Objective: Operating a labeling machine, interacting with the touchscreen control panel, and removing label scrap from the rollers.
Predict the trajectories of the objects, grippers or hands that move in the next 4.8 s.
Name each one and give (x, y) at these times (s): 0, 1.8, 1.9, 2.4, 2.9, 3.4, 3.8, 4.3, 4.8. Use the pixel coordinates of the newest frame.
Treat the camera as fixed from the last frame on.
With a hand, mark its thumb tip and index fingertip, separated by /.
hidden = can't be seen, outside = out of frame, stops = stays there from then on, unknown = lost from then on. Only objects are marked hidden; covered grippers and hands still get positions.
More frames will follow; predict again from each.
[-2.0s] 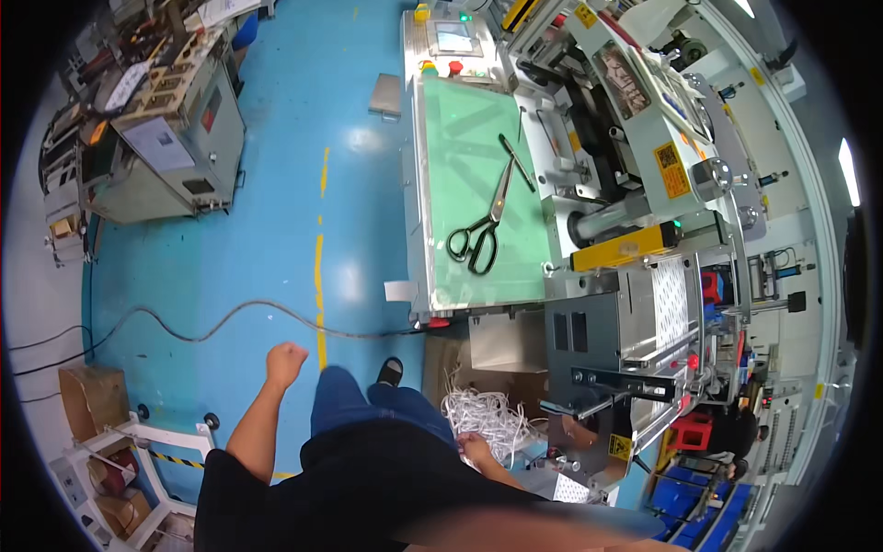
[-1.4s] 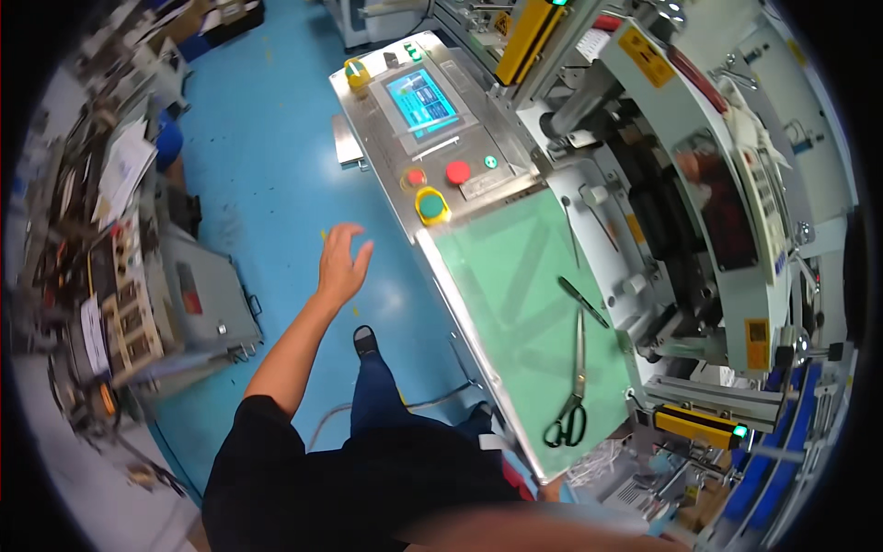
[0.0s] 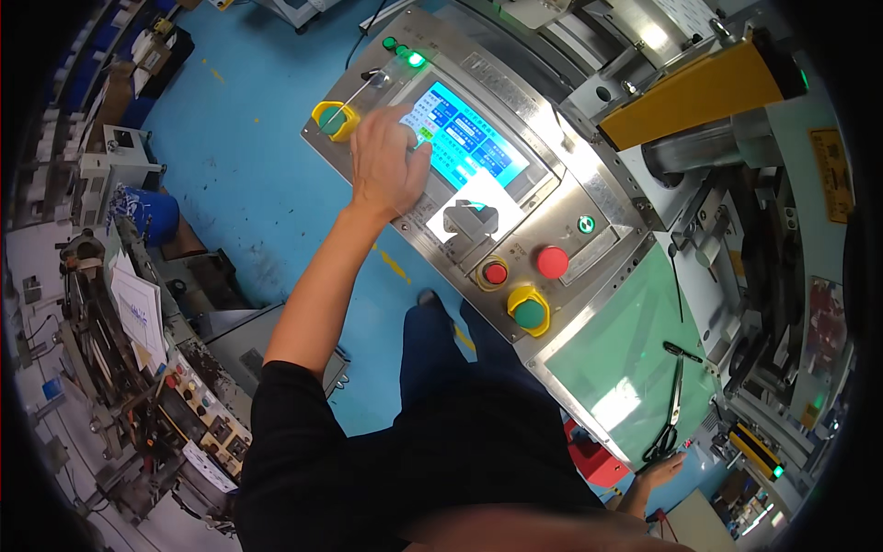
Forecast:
red plastic stool: (596, 458) (596, 458) (596, 458) (596, 458) (633, 460) (636, 455) (631, 449) (642, 408) (642, 408)
left hand: (427, 149)/(414, 143) (484, 404)/(477, 401) (514, 433)/(512, 431) (627, 463)/(650, 456) (620, 453)/(653, 445) (623, 456)/(639, 451) (640, 475)/(656, 466) (597, 458)/(608, 450) (569, 446)/(578, 439)
right hand: (685, 453)/(675, 452) (660, 447)/(668, 447) (661, 437)/(668, 435) (589, 471)/(590, 468) (596, 461)/(593, 460) (626, 438)/(628, 436) (610, 439)/(612, 430) (642, 420)/(643, 415) (692, 420)/(695, 414)

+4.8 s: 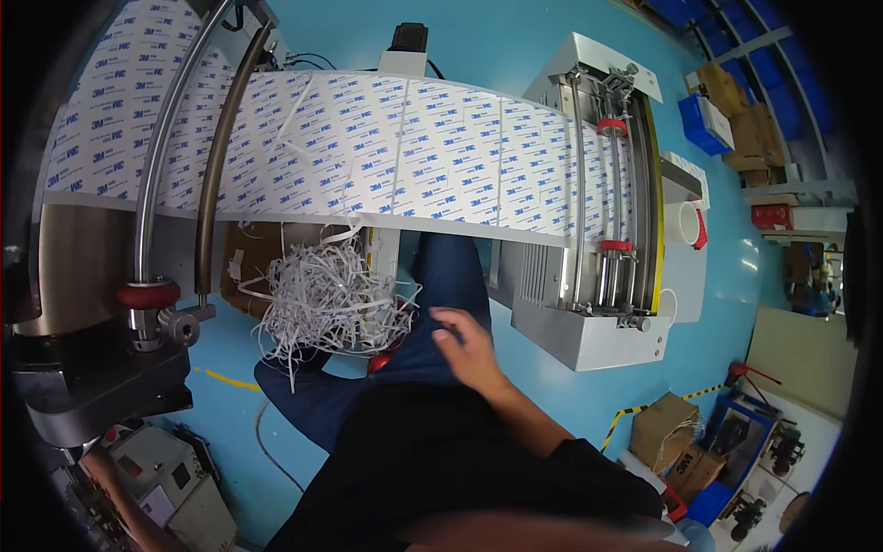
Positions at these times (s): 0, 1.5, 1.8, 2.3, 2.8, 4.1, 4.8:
thin white label scrap strip: (283, 135) (283, 135) (283, 135) (283, 135) (283, 161) (283, 195) (278, 238)
left hand: (86, 437)/(74, 426) (90, 408)/(75, 395) (89, 437)/(71, 420) (125, 428)/(106, 424) (270, 314)/(249, 289) (275, 292)/(278, 297) (264, 306)/(271, 311)
right hand: (438, 335)/(438, 315) (470, 190)/(503, 169) (372, 232)/(385, 181) (379, 84)/(384, 70) (361, 79)/(366, 82) (318, 86)/(322, 85) (354, 327)/(339, 294)

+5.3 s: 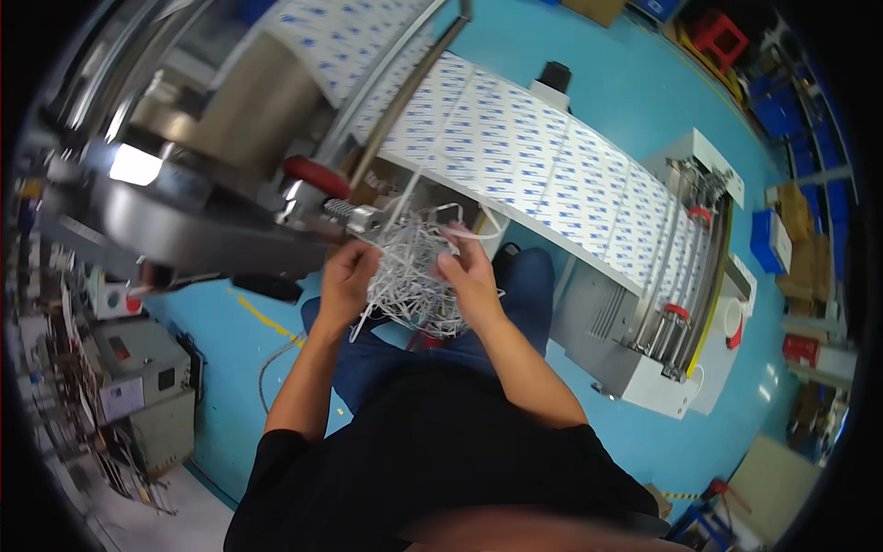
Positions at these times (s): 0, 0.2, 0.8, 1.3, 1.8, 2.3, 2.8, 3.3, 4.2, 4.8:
thin white label scrap strip: (403, 214) (421, 203) (456, 208) (472, 216) (485, 243) (489, 223) (421, 249) (469, 259) (465, 227) (497, 255)
left hand: (376, 253)/(379, 257) (396, 266)/(394, 261) (115, 292)/(115, 301) (181, 291)/(182, 292) (484, 131)/(467, 108) (488, 130)/(471, 134) (390, 170)/(387, 179) (351, 215)/(357, 204) (466, 103)/(461, 106) (414, 175)/(411, 176)
right hand: (443, 258)/(449, 229) (437, 206)/(431, 190) (448, 216)/(440, 217) (443, 234)/(435, 230) (442, 271)/(449, 245) (452, 296)/(455, 255) (424, 275)/(416, 272) (457, 280)/(466, 258) (488, 237)/(471, 232) (511, 293)/(506, 292)

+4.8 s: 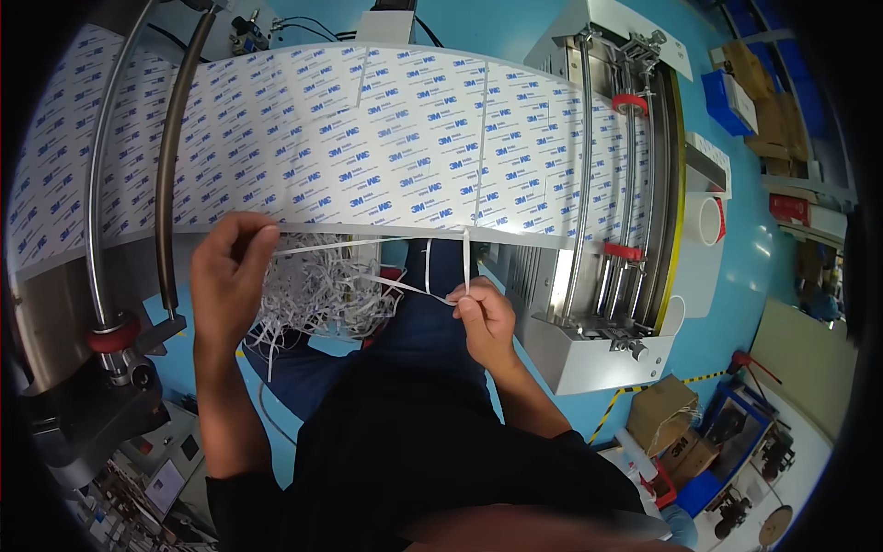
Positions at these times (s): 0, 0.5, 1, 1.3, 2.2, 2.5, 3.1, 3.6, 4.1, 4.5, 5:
thin white label scrap strip: (425, 269) (404, 280) (443, 251) (402, 250) (326, 280) (326, 276) (257, 209) (273, 214) (269, 227) (314, 282) (320, 314)
left hand: (271, 230)/(269, 228) (225, 247)/(220, 225) (140, 400)/(137, 407) (104, 405)/(111, 407) (443, 194)/(464, 139) (459, 200)/(484, 158) (432, 276)/(458, 240) (443, 276)/(472, 228) (373, 281)/(388, 278) (269, 320)/(267, 316) (242, 330)/(237, 321)
right hand: (461, 300)/(455, 299) (462, 334)/(458, 299) (414, 287)/(413, 262) (369, 296)/(367, 280) (315, 307)/(315, 297) (315, 307)/(315, 298) (315, 311)/(315, 296) (313, 311)/(310, 294) (312, 326)/(315, 309) (305, 369)/(297, 359) (330, 370)/(314, 359)

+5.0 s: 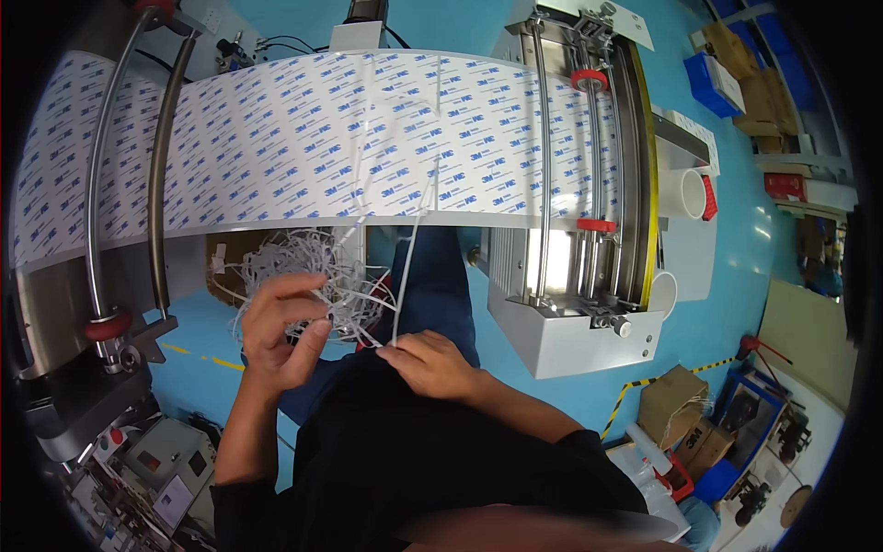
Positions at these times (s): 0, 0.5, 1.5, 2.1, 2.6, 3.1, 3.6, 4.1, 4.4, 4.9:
thin white label scrap strip: (396, 304) (410, 285) (357, 249) (389, 264) (380, 257) (376, 256) (316, 282) (308, 272) (295, 247) (255, 255)
left hand: (326, 317)/(323, 308) (410, 115)/(411, 95) (268, 190)/(267, 181) (206, 100)/(264, 73) (330, 57)/(307, 77) (271, 109)/(262, 113) (226, 163)/(218, 164) (284, 297)/(274, 285) (274, 303)/(279, 307) (234, 287)/(247, 283)
right hand: (398, 363)/(384, 352) (400, 366)/(388, 354) (373, 348)/(362, 328) (370, 343)/(360, 327) (371, 356)/(360, 342) (374, 354)/(360, 340) (329, 411)/(316, 408) (304, 401)/(300, 393) (315, 402)/(286, 384) (713, 279)/(710, 260)

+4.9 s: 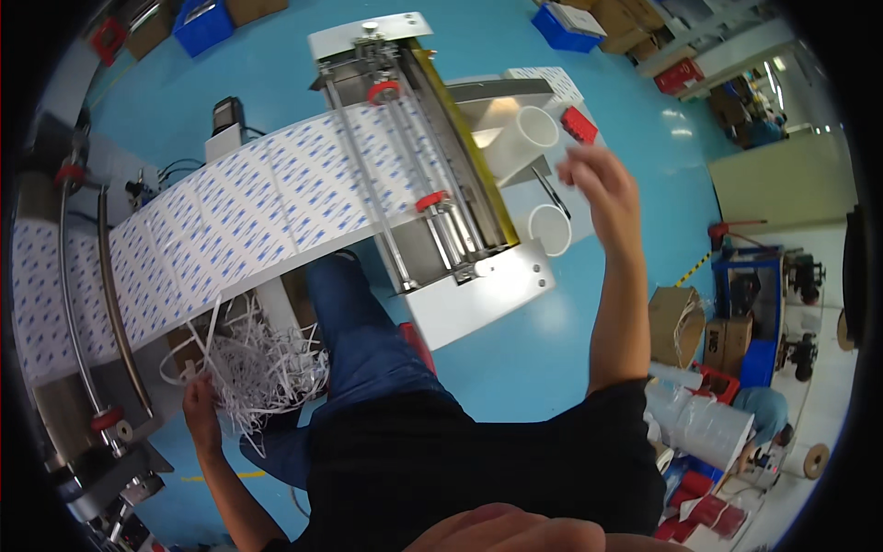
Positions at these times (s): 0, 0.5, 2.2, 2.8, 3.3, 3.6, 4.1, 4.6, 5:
thin white label scrap strip: (204, 345) (193, 346) (197, 367) (216, 348) (234, 322) (234, 322) (234, 322) (240, 326) (244, 324)
cut white sheet with blue 3M logos: hidden (467, 184) (535, 120) (536, 145) hidden hidden hidden hidden hidden
left hand: (201, 380)/(211, 376) (192, 396)/(200, 390) (179, 421)/(197, 418) (197, 441)/(216, 437) (144, 537)/outside outside (207, 382)/(198, 375) (176, 254)/(164, 249) (175, 260)/(156, 251)
right hand: (564, 182)/(556, 168) (479, 205)/(494, 204) (584, 148)/(574, 134) (537, 161)/(533, 158) (423, 375)/(394, 344) (320, 403)/(305, 391) (282, 350)/(274, 337) (239, 333)/(229, 322) (239, 333)/(233, 338)

